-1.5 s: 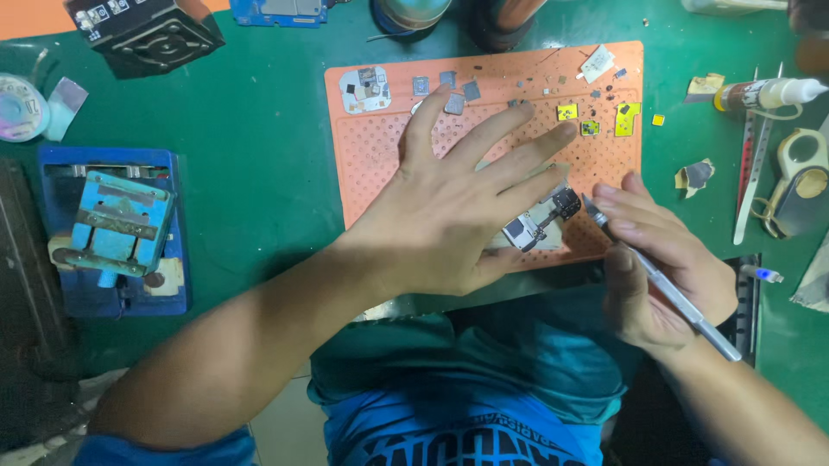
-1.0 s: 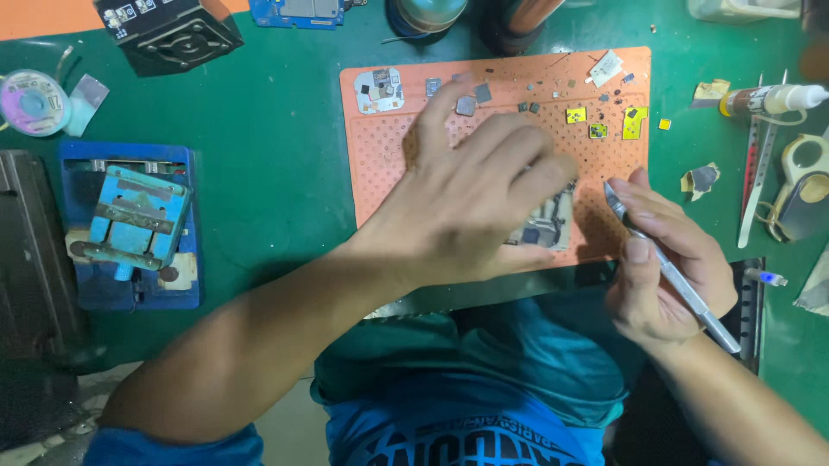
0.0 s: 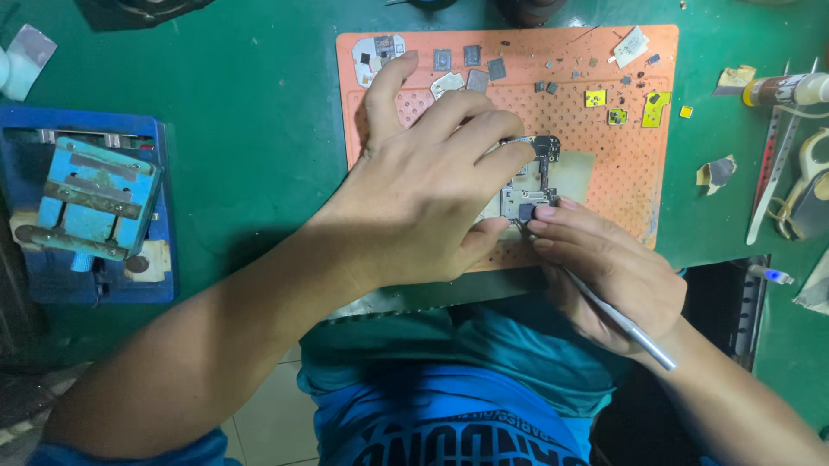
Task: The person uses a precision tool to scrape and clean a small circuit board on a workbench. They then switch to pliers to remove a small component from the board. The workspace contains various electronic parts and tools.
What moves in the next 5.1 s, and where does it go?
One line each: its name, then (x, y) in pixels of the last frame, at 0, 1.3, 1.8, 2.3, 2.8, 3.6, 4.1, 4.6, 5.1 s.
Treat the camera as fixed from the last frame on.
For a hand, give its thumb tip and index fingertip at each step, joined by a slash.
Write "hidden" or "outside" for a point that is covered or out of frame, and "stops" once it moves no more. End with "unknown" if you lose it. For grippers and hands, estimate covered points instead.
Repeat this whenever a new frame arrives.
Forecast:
small phone circuit board: (528, 181) (529, 182) (530, 182) (529, 182) (528, 181) (538, 188) (523, 200) (511, 189) (511, 194)
silver precision knife: (598, 299) (587, 312) (597, 306) (591, 304) (590, 311) (681, 277) (685, 270) (684, 273) (678, 275)
left hand: (486, 225)/(514, 158) (490, 223)/(518, 156) (487, 225)/(518, 160) (488, 223)/(518, 160) (493, 218)/(518, 156) (489, 226)/(550, 142) (482, 216)/(558, 164) (503, 214)/(522, 163) (495, 213)/(512, 170)
right hand: (545, 273)/(538, 249) (534, 261)/(531, 248) (556, 273)/(542, 246) (546, 266)/(537, 244) (541, 254)/(535, 244) (640, 242)/(635, 218) (651, 238)/(634, 215) (649, 243)/(635, 220) (644, 247)/(631, 220)

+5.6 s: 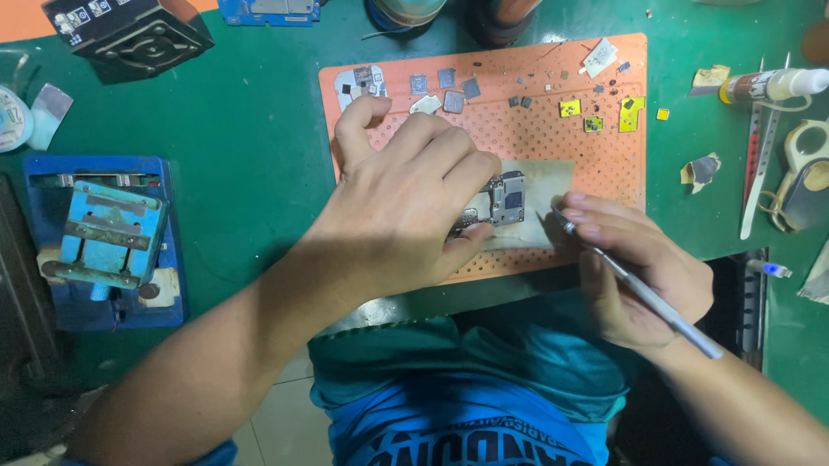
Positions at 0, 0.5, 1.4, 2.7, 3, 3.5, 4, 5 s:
small phone circuit board: (487, 203) (487, 203) (490, 204) (493, 215) (505, 226) (509, 227) (513, 229) (500, 214)
silver precision knife: (636, 283) (571, 300) (576, 297) (644, 297) (659, 318) (667, 322) (661, 324) (601, 324)
left hand: (483, 225)/(482, 176) (481, 226)/(479, 180) (480, 224)/(488, 186) (492, 245)/(505, 189) (505, 249)/(521, 194) (510, 255)/(522, 200) (505, 253)/(534, 203) (497, 245)/(518, 184)
right hand: (593, 253)/(580, 233) (526, 273)/(518, 248) (531, 274)/(523, 246) (605, 271)/(580, 246) (622, 289)/(601, 269) (628, 292)/(608, 273) (621, 295)/(602, 276) (558, 291)/(543, 269)

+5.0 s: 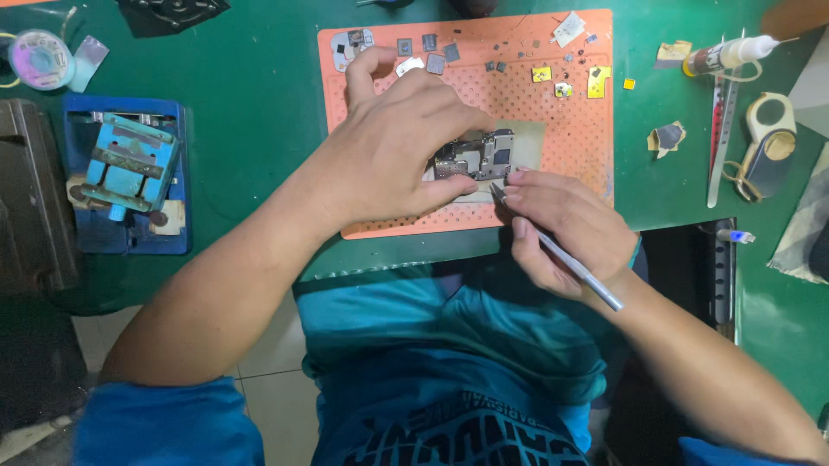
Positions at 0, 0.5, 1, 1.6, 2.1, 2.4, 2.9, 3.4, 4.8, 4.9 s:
silver precision knife: (556, 249) (548, 248) (548, 250) (521, 256) (527, 256) (526, 256) (525, 255) (515, 254) hidden hidden
right hand: (518, 218)/(507, 202) (509, 218)/(504, 196) (513, 220)/(508, 198) (485, 232)/(494, 207) (491, 229)/(501, 207) (491, 230)/(498, 208) (489, 229)/(498, 208) (482, 228)/(490, 207) unknown

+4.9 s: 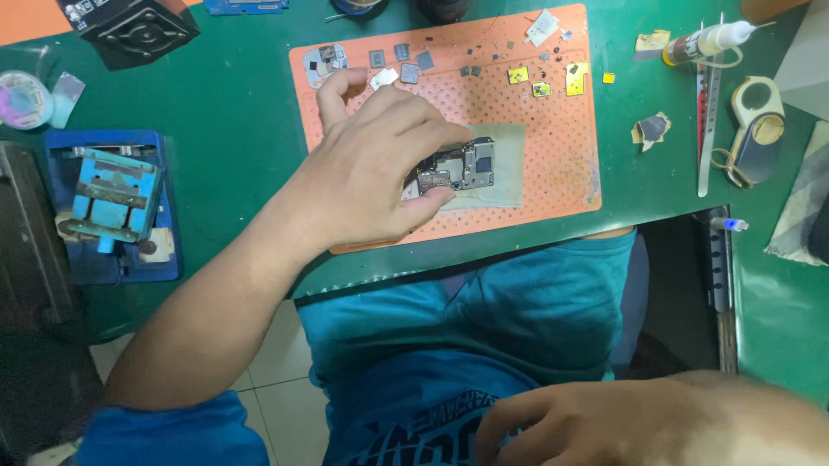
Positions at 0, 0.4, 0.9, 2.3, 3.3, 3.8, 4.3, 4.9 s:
small phone circuit board: (456, 167) (455, 168) (480, 170) (468, 164) (481, 189) (469, 171) (465, 176) (466, 186)
silver precision knife: hidden (615, 396) (608, 221) (621, 196) (608, 197) (585, 211) (554, 215) (546, 228)
left hand: (446, 190)/(464, 140) (448, 198)/(467, 132) (468, 198)/(480, 142) (451, 191)/(480, 134) (481, 243)/(448, 205) (491, 210)/(453, 151) (464, 222)/(441, 162) (461, 242)/(445, 179)
right hand: outside (513, 403)/(480, 349) (564, 205)/(544, 173) (592, 190)/(566, 151) (575, 184)/(554, 151) (550, 195)/(540, 167) (521, 198)/(512, 170) (512, 209)/(502, 187)

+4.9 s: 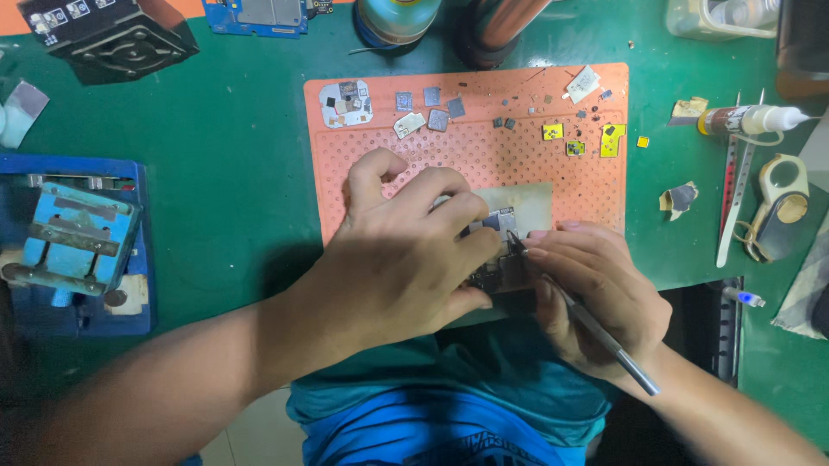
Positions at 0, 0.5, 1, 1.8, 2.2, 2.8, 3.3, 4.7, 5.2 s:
silver precision knife: (583, 315) (587, 315) (572, 315) (574, 316) (577, 317) (606, 315) (605, 314) (608, 316) (603, 310)
left hand: (478, 307)/(471, 245) (479, 309)/(471, 240) (488, 305)/(474, 246) (463, 295)/(468, 250) (463, 293)/(464, 250) (470, 300)/(466, 236) stops
right hand: (545, 289)/(533, 259) (545, 286)/(533, 260) (529, 285)/(520, 261) (528, 285)/(518, 263) (529, 289)/(518, 266) (559, 284)/(546, 261) (560, 285)/(545, 261) (565, 283)/(545, 262) (567, 276)/(548, 251)

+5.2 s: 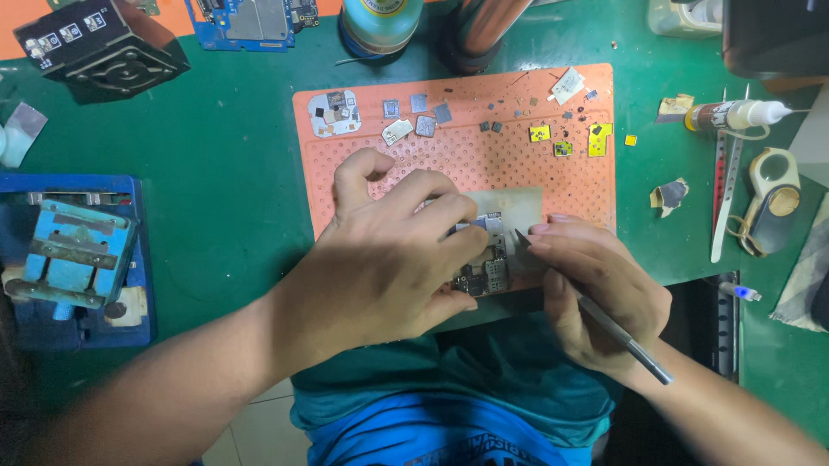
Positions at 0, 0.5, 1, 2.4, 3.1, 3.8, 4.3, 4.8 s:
small phone circuit board: (477, 254) (474, 256) (479, 258) (496, 256) (481, 259) (489, 257) (491, 264) (477, 259)
silver precision knife: (592, 308) (587, 307) (576, 305) (599, 310) (582, 309) (592, 306) (617, 306) (604, 306)
left hand: (464, 307)/(460, 245) (459, 303)/(464, 253) (470, 308)/(466, 251) (488, 300)/(491, 249) (467, 302)/(459, 251) (473, 304)/(486, 247) (456, 293)/(467, 265) (445, 287)/(463, 253)
right hand: (555, 276)/(537, 252) (544, 277)/(531, 252) (532, 278)/(517, 251) (557, 276)/(541, 249) (544, 280)/(524, 247) (551, 280)/(533, 250) (586, 279)/(562, 250) (563, 274)/(549, 252)

